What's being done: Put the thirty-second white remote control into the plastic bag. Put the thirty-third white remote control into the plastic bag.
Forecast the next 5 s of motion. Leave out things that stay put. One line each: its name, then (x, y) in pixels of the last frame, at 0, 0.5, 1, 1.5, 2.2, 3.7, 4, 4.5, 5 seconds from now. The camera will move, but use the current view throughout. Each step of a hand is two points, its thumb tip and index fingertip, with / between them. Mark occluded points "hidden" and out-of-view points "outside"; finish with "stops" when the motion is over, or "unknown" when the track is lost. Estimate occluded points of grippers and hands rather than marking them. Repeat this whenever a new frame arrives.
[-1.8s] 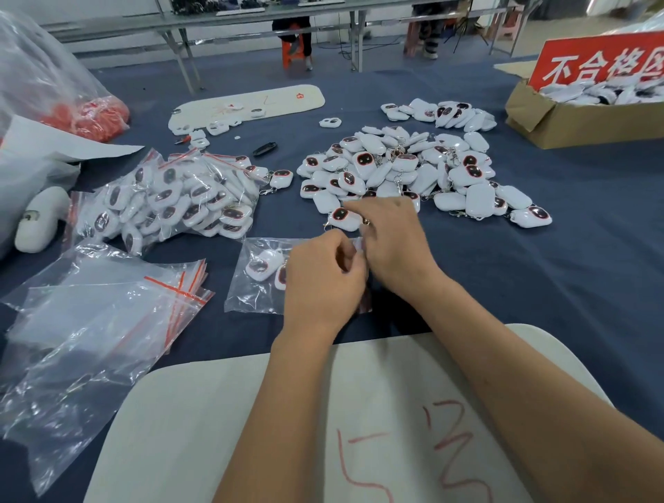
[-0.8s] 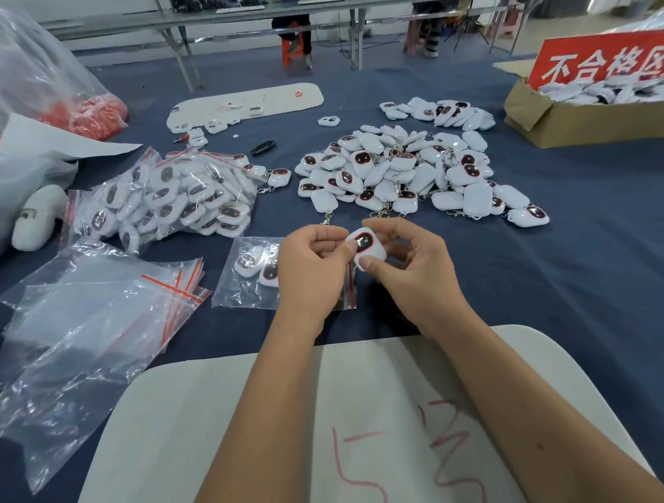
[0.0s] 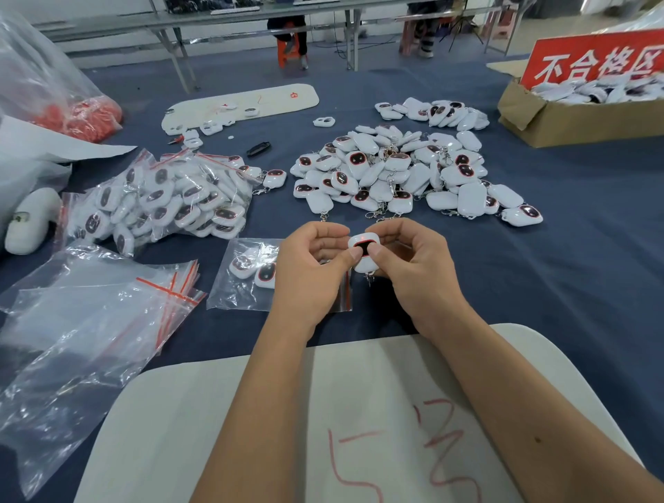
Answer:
clear zip bag with red seal: (266, 275) (266, 275) (266, 275) (263, 275) (256, 282) (280, 278) (271, 279) stops
white keychain remote: (364, 252) (362, 248) (364, 243) (372, 230) (349, 245) (278, 267) stops
white keychain remote: (400, 202) (400, 202) (400, 202) (400, 202) (400, 202) (387, 242) (367, 246) (356, 255) (366, 253)
left hand: (358, 249)/(347, 231) (355, 246)/(341, 230) (326, 236)/(329, 234) (334, 259)/(333, 258) (324, 237)/(332, 239) (357, 258)/(365, 257) (361, 236)/(355, 231) (348, 241)/(352, 250) (360, 240)/(359, 241)
right hand: (371, 246)/(367, 237) (368, 245)/(364, 233) (368, 250)/(366, 229) (374, 235)/(375, 224) (352, 252)/(352, 251) (387, 243)/(401, 232) (372, 247)/(359, 222) (364, 255)/(360, 238) (371, 243)/(365, 241)

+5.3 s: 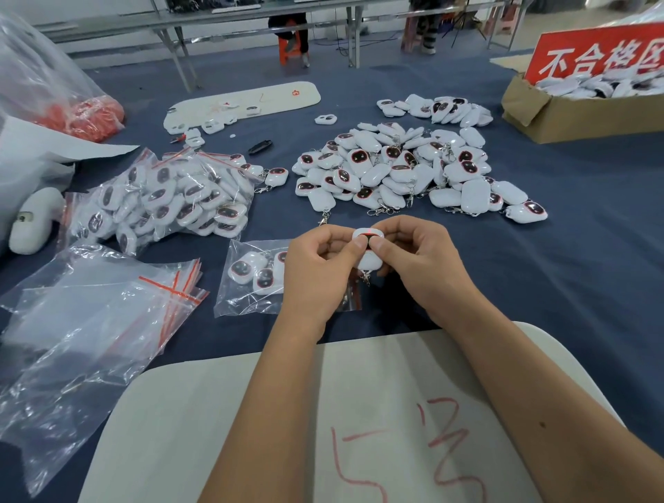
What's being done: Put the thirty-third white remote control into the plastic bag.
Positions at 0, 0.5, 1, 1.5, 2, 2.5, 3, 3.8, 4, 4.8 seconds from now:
clear zip bag with red seal: (273, 278) (273, 278) (270, 277) (261, 279) (252, 275) (253, 282) (281, 277) (275, 277) stops
white keychain remote: (368, 249) (371, 241) (384, 227) (379, 211) (345, 236) (309, 262) (271, 289) stops
white keychain remote: hidden hidden hidden hidden hidden hidden hidden hidden (404, 211) (367, 244)
left hand: (362, 239)/(362, 239) (346, 224)/(354, 236) (356, 252)/(337, 245) (330, 253)/(333, 247) (335, 232)/(336, 227) (333, 232)/(334, 228) (356, 262)/(364, 263) (349, 261)/(361, 256) (355, 235)/(355, 236) (358, 230)/(360, 234)
right hand: (373, 241)/(367, 240) (370, 252)/(366, 233) (381, 234)/(382, 220) (377, 221)/(369, 225) (343, 263)/(337, 245) (346, 278)/(322, 271) (364, 231)/(351, 192) (405, 224)/(405, 204) (402, 216)/(398, 191) (377, 231)/(368, 228)

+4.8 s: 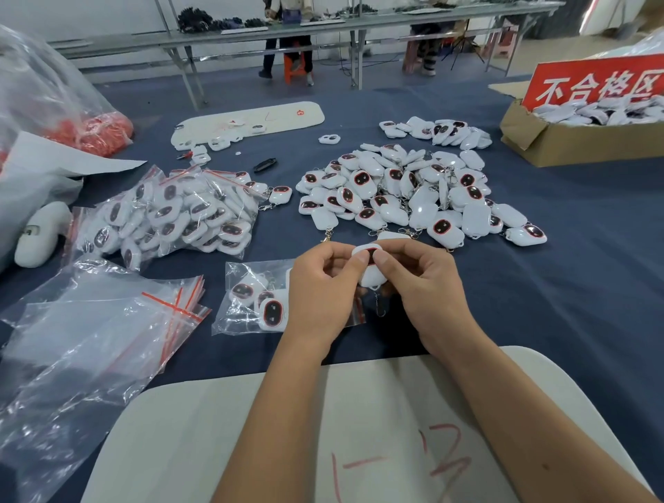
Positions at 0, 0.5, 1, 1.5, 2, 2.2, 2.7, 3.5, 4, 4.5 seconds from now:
clear zip bag with red seal: (276, 297) (276, 297) (276, 297) (276, 297) (276, 297) (276, 297) (275, 297) (274, 296) (294, 294) (288, 295)
white keychain remote: (369, 265) (370, 266) (367, 266) (371, 269) (366, 258) (371, 258) (379, 253) (341, 269) (315, 280) hidden
left hand: (360, 251)/(362, 255) (359, 254)/(362, 257) (359, 254)/(361, 256) (366, 257)/(367, 258) (357, 249)/(359, 250) (359, 248)/(362, 248) (362, 272)/(340, 264) (354, 256)/(357, 256) (405, 256)/(405, 276) (358, 260)/(352, 263)
right hand: (379, 252)/(371, 249) (378, 256)/(370, 252) (377, 257)/(369, 249) (380, 260)/(370, 255) (367, 269)/(361, 252) (370, 269)/(367, 255) (381, 260)/(375, 251) (365, 263)/(360, 263) (383, 274)/(387, 291) (373, 259)/(360, 248)

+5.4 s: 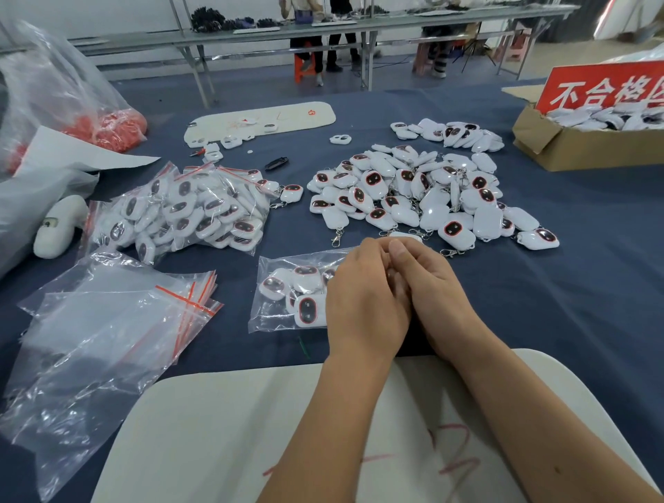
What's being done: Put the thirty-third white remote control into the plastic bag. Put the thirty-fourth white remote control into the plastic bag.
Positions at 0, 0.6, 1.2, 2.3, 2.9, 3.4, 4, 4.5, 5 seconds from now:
clear zip bag with red seal: (309, 290) (310, 290) (342, 291) (299, 296) (286, 296) stops
white keychain remote: (405, 235) (405, 235) (405, 235) (404, 238) (396, 250) (378, 263) (383, 266) (386, 268) (382, 263)
left hand: (393, 260)/(388, 263) (391, 267)/(391, 254) (331, 256)/(329, 251) (380, 258)/(373, 269) (380, 255)/(372, 255) (374, 249)/(372, 263) (373, 259)/(376, 262) (370, 264)/(380, 261) (362, 259)/(374, 263)
right hand: (391, 242)/(370, 252) (390, 243)/(369, 256) (400, 237)/(378, 249) (393, 251)/(381, 252) (409, 244)/(398, 245) (387, 259)/(378, 262) (390, 257)/(379, 261) (392, 259)/(383, 265) (382, 270)/(372, 253)

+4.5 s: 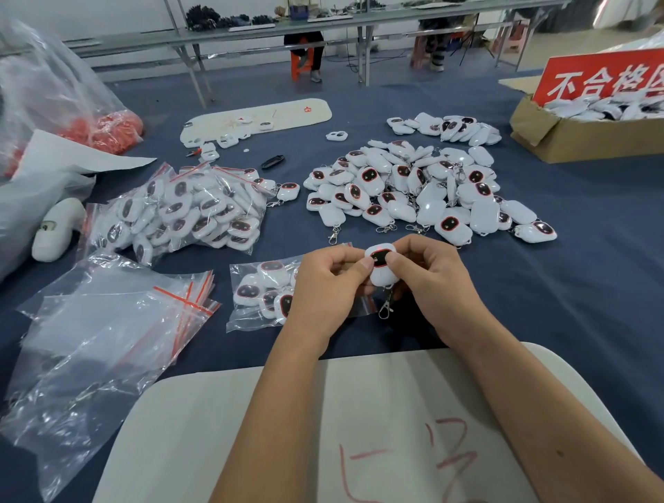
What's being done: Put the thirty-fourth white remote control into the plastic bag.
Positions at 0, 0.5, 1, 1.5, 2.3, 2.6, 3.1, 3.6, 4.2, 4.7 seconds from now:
clear zip bag with red seal: (282, 294) (282, 294) (282, 294) (277, 295) (280, 297) (282, 294) (282, 294) (282, 294) (272, 293) (265, 295)
white keychain remote: (382, 264) (378, 259) (381, 257) (352, 239) (272, 193) stops
white keychain remote: (332, 215) (332, 215) (332, 215) (332, 215) (384, 230) (379, 258) (374, 261) (379, 264) (386, 260) (380, 256)
left hand: (367, 260)/(377, 258) (359, 256)/(370, 259) (352, 247)/(365, 260) (309, 234)/(331, 246) (339, 233)/(349, 241) (370, 250)/(370, 250) (363, 253)/(366, 253) (372, 251)/(372, 251) (361, 265)/(335, 262) (330, 264)/(336, 272)
right hand: (388, 255)/(379, 261) (378, 266)/(368, 250) (385, 263)/(375, 250) (358, 233)/(359, 238) (380, 242)/(389, 220) (375, 268)/(374, 240) (371, 275)/(369, 246) (383, 254)/(371, 250) (391, 251)/(381, 247) (376, 269)/(372, 242)

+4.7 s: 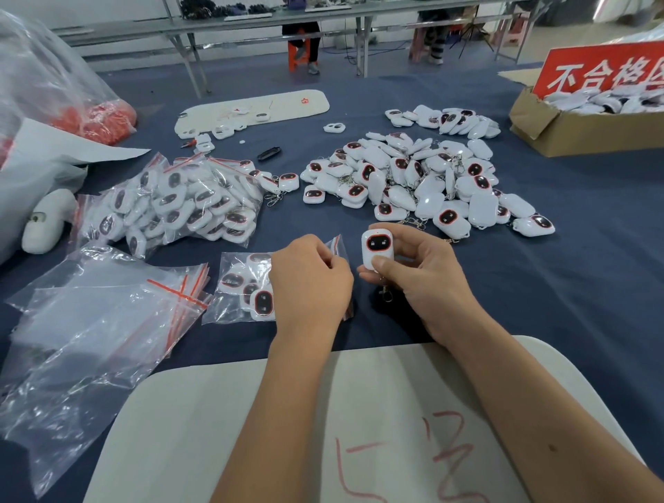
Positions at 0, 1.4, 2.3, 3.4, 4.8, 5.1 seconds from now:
clear zip bag with red seal: (261, 287) (282, 279) (286, 284) (280, 285) (277, 284) (267, 287)
white keychain remote: (378, 249) hidden (283, 267) (283, 267) (283, 267) hidden
white keychain remote: (451, 223) (451, 223) (401, 256) (375, 251) (385, 240) (385, 241)
left hand: (327, 257)/(333, 265) (359, 235)/(362, 243) (365, 256)/(369, 262) (368, 239)/(363, 237) (363, 261)/(337, 252) (332, 259)/(335, 260)
right hand: (374, 262)/(370, 235) (367, 274)/(351, 288) (392, 255)/(400, 235) (381, 250)/(375, 237) (388, 250)/(381, 236) (387, 250)/(381, 237)

